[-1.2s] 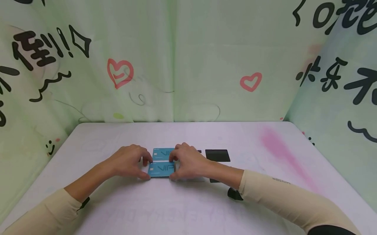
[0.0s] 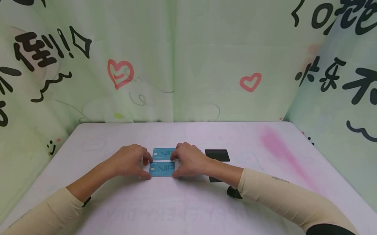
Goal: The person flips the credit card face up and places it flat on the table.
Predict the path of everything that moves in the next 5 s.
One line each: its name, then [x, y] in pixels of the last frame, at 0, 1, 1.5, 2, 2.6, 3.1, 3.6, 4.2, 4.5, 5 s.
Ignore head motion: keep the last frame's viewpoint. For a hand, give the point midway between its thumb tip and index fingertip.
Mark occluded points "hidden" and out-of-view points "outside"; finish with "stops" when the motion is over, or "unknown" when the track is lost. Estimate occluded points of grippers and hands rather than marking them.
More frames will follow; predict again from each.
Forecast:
white card with magnetic stripe: hidden [190, 155] [190, 155] [190, 155] [190, 155] [191, 154] [191, 154] [192, 150] stops
left hand: [157, 169] [178, 156] [186, 154] [188, 155] [188, 154] [188, 154] [188, 153] [190, 149] [191, 147] [193, 147]
right hand: [177, 167] [195, 154] [202, 154] [202, 154] [202, 154] [202, 154] [203, 153] [203, 150] stops

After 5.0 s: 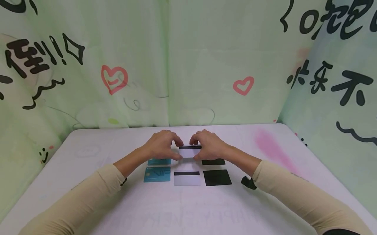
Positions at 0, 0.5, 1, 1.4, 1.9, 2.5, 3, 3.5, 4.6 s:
left hand: [188, 150] [190, 151] [189, 150] [185, 149] [184, 150] [185, 150] [186, 151] [183, 150] [182, 155]
right hand: [197, 151] [196, 151] [195, 150] [196, 148] [194, 142] [195, 144] [194, 144] [195, 147] [197, 154]

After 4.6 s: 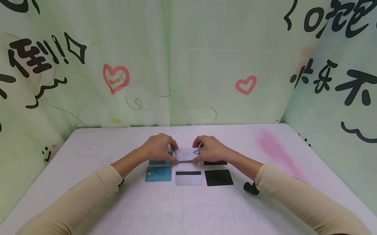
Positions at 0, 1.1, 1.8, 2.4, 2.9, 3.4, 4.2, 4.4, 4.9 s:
left hand: [183, 155] [184, 157] [184, 157] [185, 155] [185, 160] [186, 172] [186, 177] stops
right hand: [199, 154] [199, 156] [198, 156] [199, 155] [200, 156] [203, 171] [203, 176] stops

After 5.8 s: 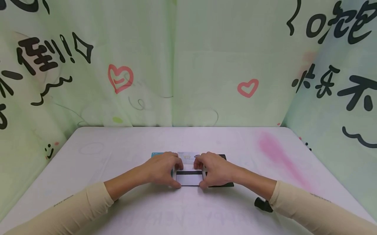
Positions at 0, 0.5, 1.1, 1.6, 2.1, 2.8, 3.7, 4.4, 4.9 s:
white card with magnetic stripe: [190, 178] [189, 174] [190, 171] [193, 170] [195, 170] [197, 167] [194, 162] stops
left hand: [186, 177] [187, 173] [187, 170] [190, 170] [192, 170] [190, 168] [189, 167] stops
right hand: [204, 176] [203, 174] [202, 170] [200, 169] [198, 169] [200, 167] [201, 159] stops

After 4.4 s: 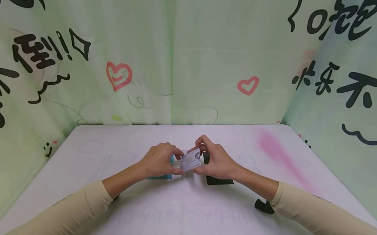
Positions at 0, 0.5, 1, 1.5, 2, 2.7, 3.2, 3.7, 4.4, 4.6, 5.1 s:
white card with magnetic stripe: [191, 160] [192, 161] [191, 165] [189, 169] stops
left hand: [189, 164] [187, 164] [184, 166] [184, 169] [184, 171] [184, 170] [185, 171] [184, 171] [186, 165] [188, 164] [195, 161]
right hand: [201, 159] [202, 159] [202, 164] [202, 169] [203, 171] [203, 170] [204, 170] [204, 169] [209, 165] [210, 164] [214, 161]

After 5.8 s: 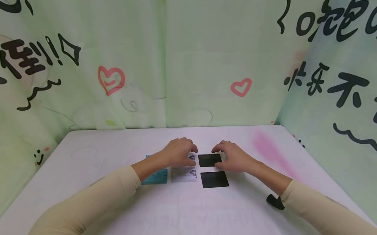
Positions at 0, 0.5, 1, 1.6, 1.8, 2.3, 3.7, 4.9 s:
left hand: [201, 157] [206, 159] [206, 160] [207, 160] [207, 160] [207, 160] [207, 158] [209, 158]

